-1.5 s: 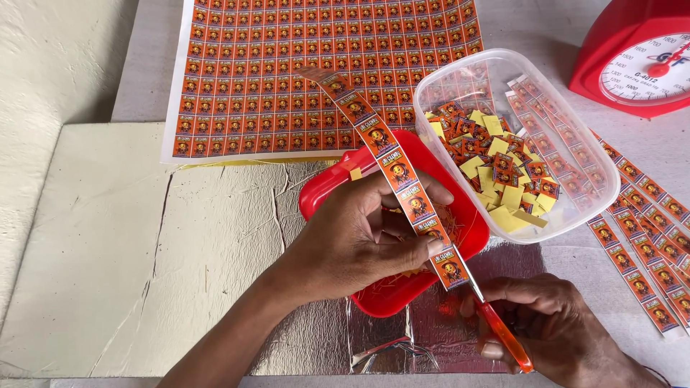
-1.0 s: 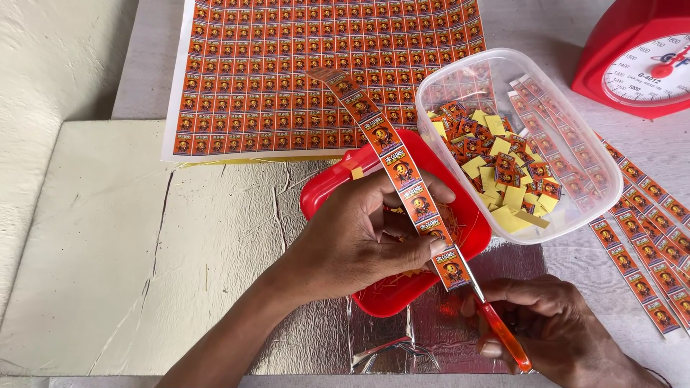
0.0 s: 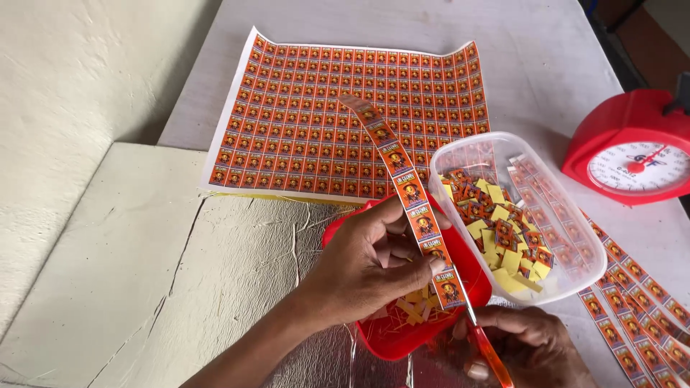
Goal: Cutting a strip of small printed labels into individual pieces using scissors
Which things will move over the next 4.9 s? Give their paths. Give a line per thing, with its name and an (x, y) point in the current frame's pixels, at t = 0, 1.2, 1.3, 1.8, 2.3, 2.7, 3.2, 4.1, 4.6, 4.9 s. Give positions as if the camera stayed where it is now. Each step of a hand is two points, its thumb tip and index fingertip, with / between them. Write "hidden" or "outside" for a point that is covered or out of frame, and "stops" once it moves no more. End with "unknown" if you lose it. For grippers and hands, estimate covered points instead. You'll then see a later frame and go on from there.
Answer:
long strip of orange printed labels: (375, 124) (398, 167) (398, 168) (401, 166) (404, 165) (402, 167) (405, 177) (407, 176) (408, 176) (415, 185)
left hand: (444, 270)/(448, 219) (452, 286)/(458, 242) (451, 287)/(458, 242) (450, 286)/(455, 240) (451, 285)/(455, 229) (445, 267)/(446, 220) (452, 280)/(452, 230) (450, 280)/(452, 228) (445, 265)/(446, 231) (452, 280)/(449, 245)

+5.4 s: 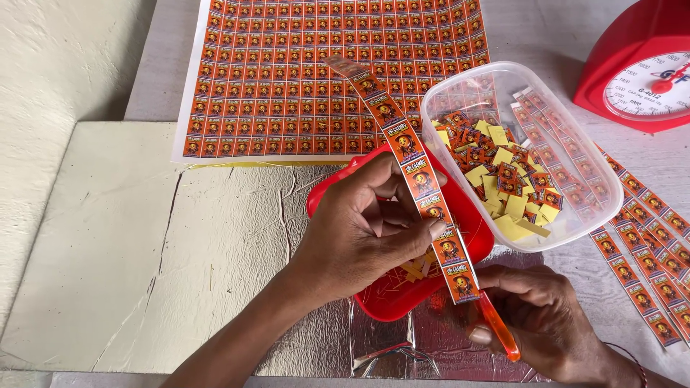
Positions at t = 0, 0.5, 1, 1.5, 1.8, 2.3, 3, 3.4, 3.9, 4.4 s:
long strip of orange printed labels: (395, 127) (401, 134) (400, 134) (401, 134) (401, 132) (400, 141) (408, 152) (407, 150) (412, 147) (422, 160)
left hand: (443, 229)/(425, 206) (448, 239)/(427, 215) (448, 237)/(429, 212) (447, 239)/(426, 215) (448, 237)/(424, 215) (443, 229)/(432, 192) (447, 241)/(440, 201) (447, 240)/(442, 191) (449, 239)/(427, 211) (447, 238)/(440, 203)

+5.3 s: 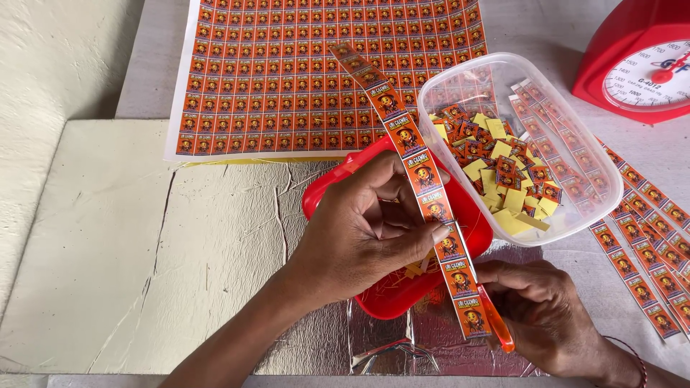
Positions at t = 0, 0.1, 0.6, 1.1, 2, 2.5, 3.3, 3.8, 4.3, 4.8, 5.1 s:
long strip of orange printed labels: (415, 156) (415, 157) (418, 154) (421, 170) (419, 171) (420, 170) (422, 184) (423, 184) (424, 181) (427, 196) (425, 196)
left hand: (445, 236)/(431, 203) (445, 234)/(429, 202) (447, 236)/(423, 202) (444, 232)/(431, 205) (444, 231)/(419, 209) (440, 219)/(427, 186) (443, 229)/(428, 197) (443, 227)/(433, 192) (436, 216)/(425, 183) (443, 228)/(433, 192) (443, 229)/(431, 195)

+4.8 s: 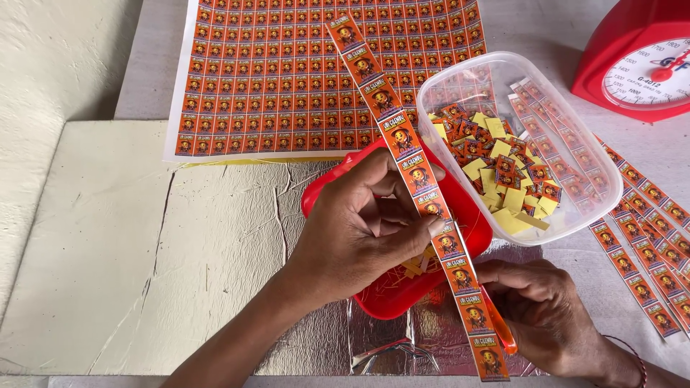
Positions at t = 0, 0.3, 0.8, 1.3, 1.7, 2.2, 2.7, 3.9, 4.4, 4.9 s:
long strip of orange printed labels: (426, 195) (424, 196) (426, 195) (428, 192) (432, 203) (431, 204) (430, 203) (437, 213) stops
left hand: (442, 227)/(432, 192) (442, 229)/(430, 194) (443, 228)/(432, 190) (435, 216)/(425, 185) (443, 230)/(428, 205) (442, 229)/(423, 210) (443, 229)/(425, 208) (446, 237)/(424, 209) (445, 237)/(424, 205) (444, 230)/(434, 190)

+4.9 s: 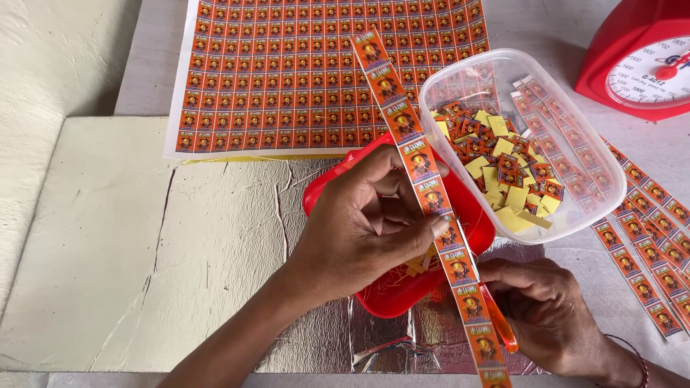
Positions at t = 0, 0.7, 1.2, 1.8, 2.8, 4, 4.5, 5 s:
long strip of orange printed labels: (440, 217) (443, 223) (443, 223) (440, 216) (448, 233) (447, 239) (451, 245) (449, 245)
left hand: (446, 229)/(437, 188) (448, 237)/(448, 180) (449, 236)/(448, 177) (446, 226)/(430, 190) (453, 248)/(455, 179) (445, 227)/(428, 197) (452, 233)/(436, 200) (452, 234)/(435, 201)

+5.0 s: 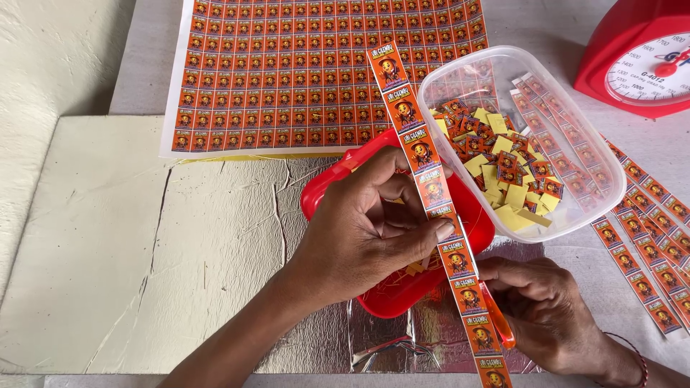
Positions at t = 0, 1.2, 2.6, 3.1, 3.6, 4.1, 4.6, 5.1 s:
long strip of orange printed labels: (451, 244) (459, 253) (464, 267) (465, 266) (466, 280) (465, 277) (467, 287) (467, 299)
left hand: (453, 231)/(436, 198) (457, 243)/(435, 204) (454, 238)/(442, 191) (456, 238)/(440, 191) (461, 250)/(442, 206) (460, 246)/(445, 200) (452, 229)/(440, 179) (458, 244)/(444, 188)

